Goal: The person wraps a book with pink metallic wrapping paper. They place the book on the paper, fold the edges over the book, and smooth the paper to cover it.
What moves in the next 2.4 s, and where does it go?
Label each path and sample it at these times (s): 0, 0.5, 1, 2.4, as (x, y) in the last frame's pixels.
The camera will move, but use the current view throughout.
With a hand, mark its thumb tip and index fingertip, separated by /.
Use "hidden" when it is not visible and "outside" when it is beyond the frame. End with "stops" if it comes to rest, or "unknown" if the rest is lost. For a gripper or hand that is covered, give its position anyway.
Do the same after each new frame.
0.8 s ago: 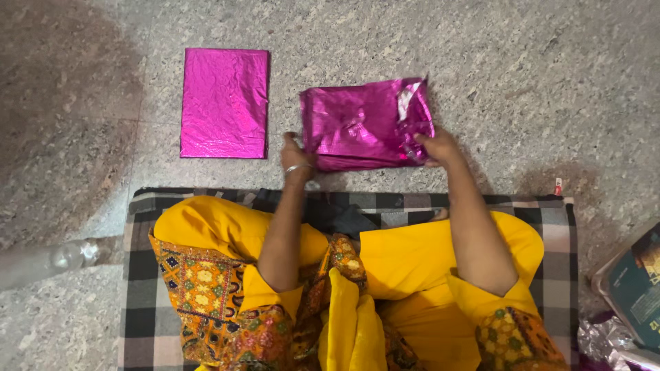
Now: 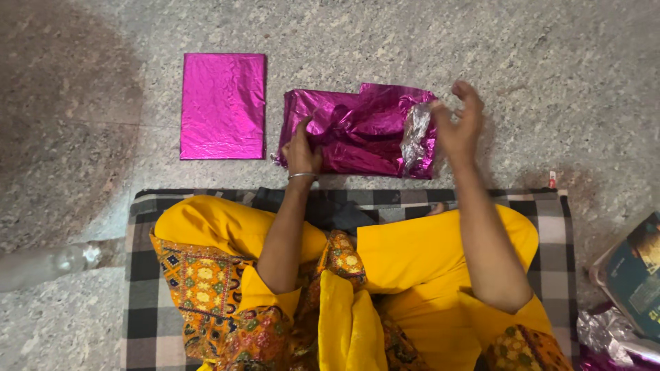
left hand: (319, 150)/(309, 117) (312, 139)/(304, 117) (317, 142)/(321, 119) (292, 141)/(263, 139)
right hand: (438, 105)/(457, 91) (401, 151)/(423, 129) (353, 170)/(358, 138) (353, 162)/(359, 129)

